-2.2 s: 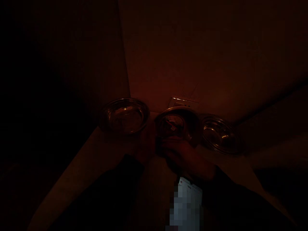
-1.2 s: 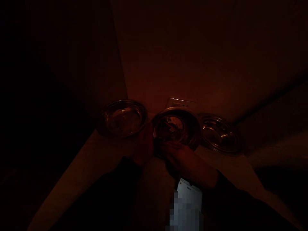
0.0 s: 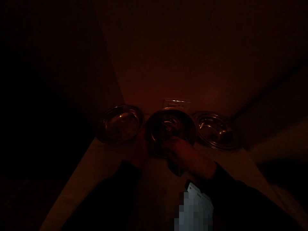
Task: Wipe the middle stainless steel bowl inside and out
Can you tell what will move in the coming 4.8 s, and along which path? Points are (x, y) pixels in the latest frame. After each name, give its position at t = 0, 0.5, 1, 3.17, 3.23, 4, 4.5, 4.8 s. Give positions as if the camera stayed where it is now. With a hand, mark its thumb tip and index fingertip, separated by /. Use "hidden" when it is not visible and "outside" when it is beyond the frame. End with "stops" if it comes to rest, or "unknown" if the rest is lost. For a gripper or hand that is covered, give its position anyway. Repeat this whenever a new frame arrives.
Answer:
dark wiping cloth: (166, 153) (167, 149) (166, 152) (168, 152) (171, 153) (176, 154) (172, 153) (169, 156)
left hand: (143, 125)/(151, 127) (148, 121)/(158, 122) (146, 122)/(159, 124) (143, 126)/(149, 121) (143, 126)/(149, 122) (145, 125)/(154, 124) stops
right hand: (165, 151)/(159, 151) (166, 146)/(160, 146) (164, 150)/(159, 151) (169, 152)/(161, 153) (171, 152)/(165, 154) (177, 154)/(171, 158) (177, 154)/(172, 156) (168, 154)/(161, 154)

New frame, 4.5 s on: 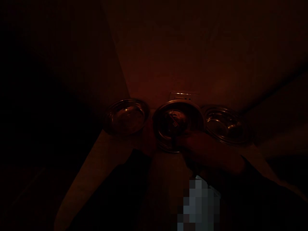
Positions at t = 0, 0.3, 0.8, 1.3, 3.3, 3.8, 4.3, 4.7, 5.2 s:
dark wiping cloth: (179, 146) (175, 149) (179, 151) (178, 152) (167, 137) (171, 133) (174, 129) (173, 129) (168, 146)
right hand: (184, 147)/(178, 149) (175, 147)/(167, 147) (180, 149)/(177, 150) (180, 149)/(173, 147) (170, 137)/(160, 132) (175, 133)/(165, 125) (179, 132)/(170, 124) (177, 133)/(167, 125) (172, 144)/(160, 142)

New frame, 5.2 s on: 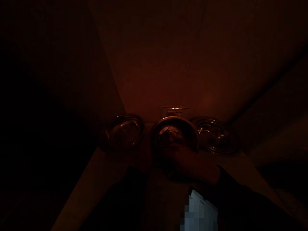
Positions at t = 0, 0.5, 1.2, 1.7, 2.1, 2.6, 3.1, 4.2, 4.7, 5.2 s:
deep stainless steel bowl: (175, 141) (175, 140) (174, 140) (174, 140) (172, 139) (171, 139) (172, 138) (170, 137) stops
dark wiping cloth: (164, 160) (160, 159) (165, 145) (160, 151) (158, 153) (158, 159) (158, 157) (156, 151) (158, 149) (156, 156)
left hand: (147, 134)/(156, 136) (146, 133)/(156, 134) (147, 134)/(155, 132) (147, 134)/(156, 134) (145, 134)/(155, 135) (145, 135)/(148, 130) (145, 134)/(151, 130) (144, 130)/(152, 128) unknown
right hand: (168, 158)/(156, 157) (169, 174)/(156, 150) (170, 151)/(162, 140) (168, 159)/(159, 148) (163, 161)/(154, 156) (165, 165)/(153, 156) (162, 165)/(151, 155) (166, 164)/(155, 154) (163, 165)/(153, 148) (164, 169)/(154, 155)

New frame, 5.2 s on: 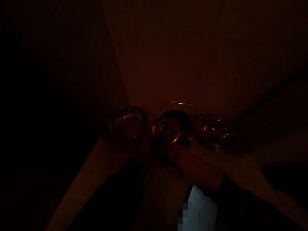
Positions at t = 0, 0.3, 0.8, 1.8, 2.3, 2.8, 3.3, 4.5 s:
dark wiping cloth: (157, 150) (160, 153) (161, 155) (159, 154) (163, 152) (157, 149) (157, 148) (163, 154)
left hand: (148, 126)/(156, 126) (147, 126)/(158, 127) (146, 126)/(157, 125) (147, 128)/(156, 124) (147, 126)/(157, 124) (144, 125)/(153, 124) (146, 125)/(154, 123) (154, 129)/(157, 119)
right hand: (165, 163)/(156, 148) (170, 160)/(162, 155) (168, 163)/(160, 160) (160, 159)/(155, 158) (175, 161)/(170, 161) (160, 159)/(154, 153) (162, 159)/(156, 156) (166, 161)/(159, 154)

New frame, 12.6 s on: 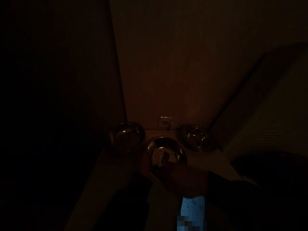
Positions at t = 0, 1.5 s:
dark wiping cloth: (156, 171) (159, 144)
right hand: (169, 182)/(159, 177) (167, 151)/(159, 150)

